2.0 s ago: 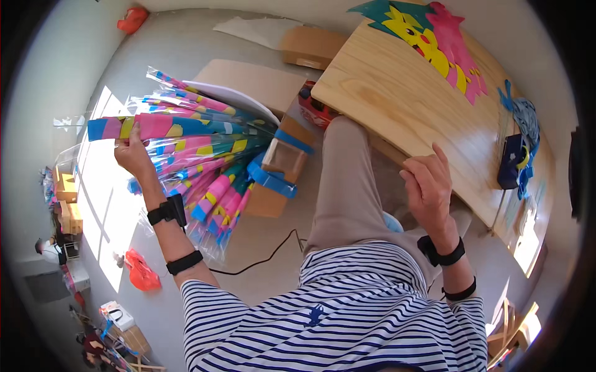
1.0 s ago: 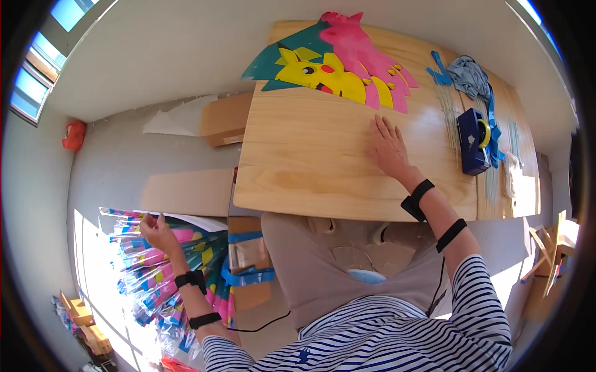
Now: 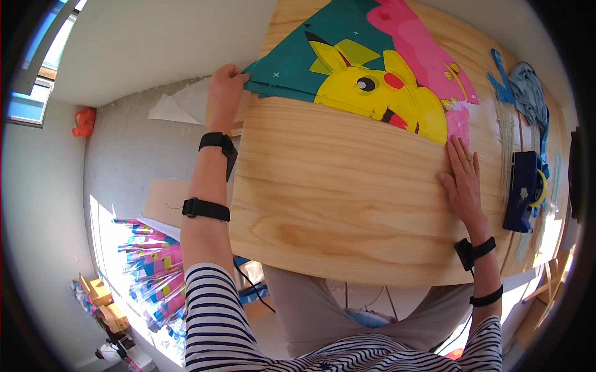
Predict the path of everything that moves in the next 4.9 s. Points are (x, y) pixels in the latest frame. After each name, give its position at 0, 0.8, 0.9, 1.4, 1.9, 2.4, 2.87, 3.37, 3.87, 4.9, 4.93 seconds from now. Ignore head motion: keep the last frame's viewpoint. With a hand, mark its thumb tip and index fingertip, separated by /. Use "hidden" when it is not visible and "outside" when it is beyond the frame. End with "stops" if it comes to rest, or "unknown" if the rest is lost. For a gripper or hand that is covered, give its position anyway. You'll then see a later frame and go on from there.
Pikachu kite sheet: (382, 79) (412, 118) (424, 133) (438, 214) (440, 239) (440, 249) (433, 248) (439, 248) (431, 306) (434, 344) (434, 343)
left hand: (242, 76)/(241, 76) (455, 232)/(465, 228) (440, 270)/(449, 265) (370, 137)/(370, 105) (435, 229)/(429, 195) (430, 287)/(438, 243) (424, 291)/(433, 257) (430, 288)/(445, 277) (368, 278)/(362, 267) (434, 352)/(440, 351) (435, 351)/(441, 350)
right hand: (445, 174)/(452, 141) (469, 153)/(448, 147) (451, 187)/(444, 178) (452, 291)/(449, 286) (451, 302)/(455, 303) (396, 298)/(394, 292) (390, 286)/(389, 276) (383, 277)/(382, 261) (393, 309)/(417, 291) (441, 360)/(450, 353) (444, 358)/(451, 352)

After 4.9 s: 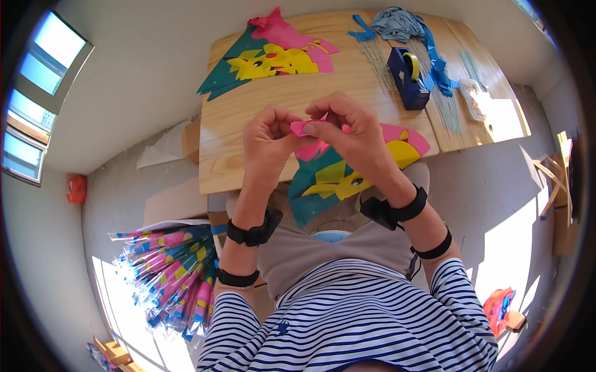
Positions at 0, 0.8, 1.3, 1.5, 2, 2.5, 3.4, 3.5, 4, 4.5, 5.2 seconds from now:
Pikachu kite sheet: (346, 167) (324, 123) (314, 121) (315, 131) (314, 129) (329, 142) (340, 154) (340, 155) (323, 111) (321, 120) (318, 136)
left hand: (307, 133)/(300, 121) (188, 108)/(182, 109) (178, 111)/(175, 113) (193, 111)/(186, 110) (284, 163)/(268, 137) (286, 172)/(288, 141) (272, 125)/(268, 117) (270, 123)/(267, 116) (266, 48)/(267, 39) (319, 185)/(316, 150) (299, 202)/(295, 173)
right hand: (315, 129)/(316, 122) (475, 106)/(470, 104) (461, 125)/(459, 124) (452, 127)/(453, 122) (375, 153)/(377, 134) (377, 179)/(381, 156) (381, 190)/(385, 160) (382, 190)/(385, 160) (359, 163)/(372, 142) (360, 156)/(370, 138) (361, 172)/(370, 148)

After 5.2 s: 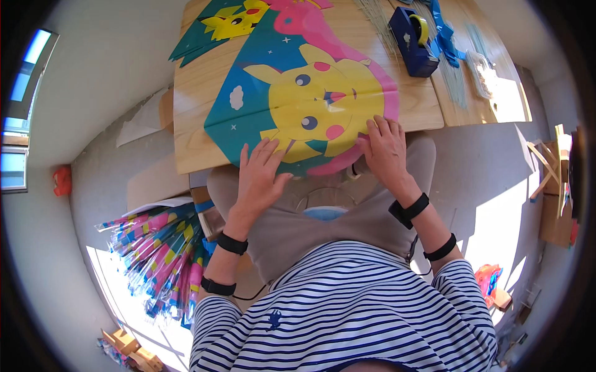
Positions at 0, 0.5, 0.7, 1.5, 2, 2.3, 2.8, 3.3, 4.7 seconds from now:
Pikachu kite sheet: (307, 100) (307, 110) (309, 114) (313, 115) (316, 115) (313, 117) stops
long blue ribbon: (446, 43) (446, 43) (446, 43) (446, 43) (446, 43) (446, 43) (446, 43) (446, 43) (443, 31)
left hand: (286, 178)/(281, 145) (309, 167)/(296, 134) (305, 163)/(296, 132) (218, 168)/(204, 149) (272, 164)/(262, 137) (269, 166)/(260, 138) (268, 169)/(259, 140) (264, 175)/(257, 144) (261, 175)/(254, 143)
right hand: (357, 143)/(368, 116) (321, 145)/(330, 114) (312, 154)/(319, 122) unknown

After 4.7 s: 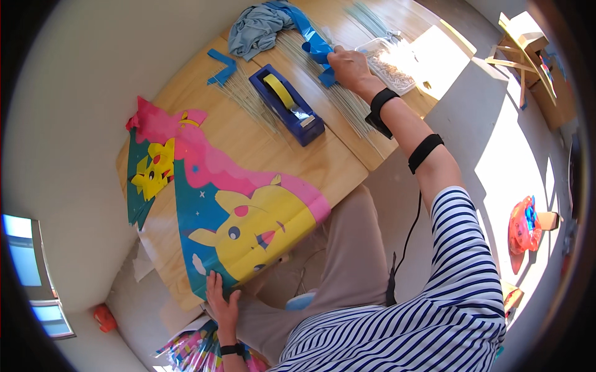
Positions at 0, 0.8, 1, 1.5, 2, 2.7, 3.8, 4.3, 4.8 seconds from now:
long blue ribbon: (319, 50) (336, 61) stops
thin white kite rod: hidden hidden (346, 87) (235, 208) (236, 257) (245, 251) stops
right hand: (340, 65)/(337, 63) (342, 104)/(342, 101) (350, 91)/(350, 88) (286, 203)/(284, 203) (251, 248)/(247, 250) (264, 240)/(260, 240) (270, 233)/(267, 231) stops

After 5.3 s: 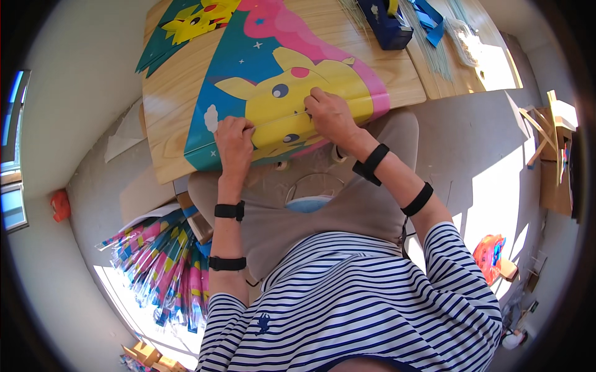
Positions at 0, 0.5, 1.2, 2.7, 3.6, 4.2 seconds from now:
thin white kite rod: (281, 118) (282, 119) (301, 119) (304, 115) (313, 117) (313, 117)
thin white kite rod: hidden hidden hidden (423, 41) (317, 103) (308, 122)
left hand: (250, 129)/(249, 127) (250, 128)/(250, 127) (256, 152)/(255, 148) (271, 153)/(270, 149) (309, 96)/(311, 97) (304, 120)/(307, 120)
right hand: (311, 111)/(313, 108) (313, 112)/(311, 108) (429, 73)/(431, 72) (428, 63)/(429, 64) (403, 109)/(397, 108) (398, 21)/(401, 26)

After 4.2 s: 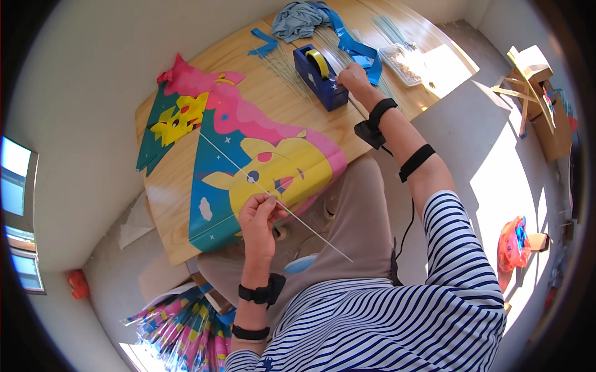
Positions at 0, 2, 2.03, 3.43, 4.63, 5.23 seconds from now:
thin white kite rod: (274, 199) (336, 124) (339, 130) (359, 156) (377, 167) (372, 158)
strip of clear tape: (333, 79) (403, 163) (405, 167) (399, 187) (387, 176) (386, 161)
left hand: (270, 198)/(273, 198) (329, 119)/(331, 118) (334, 126)/(335, 124) (350, 142)/(351, 140) (370, 155)/(371, 152) (364, 144)/(368, 143)
right hand: (337, 76)/(341, 79) (430, 203)/(431, 206) (430, 204)/(431, 207) (424, 231)/(425, 229) stops

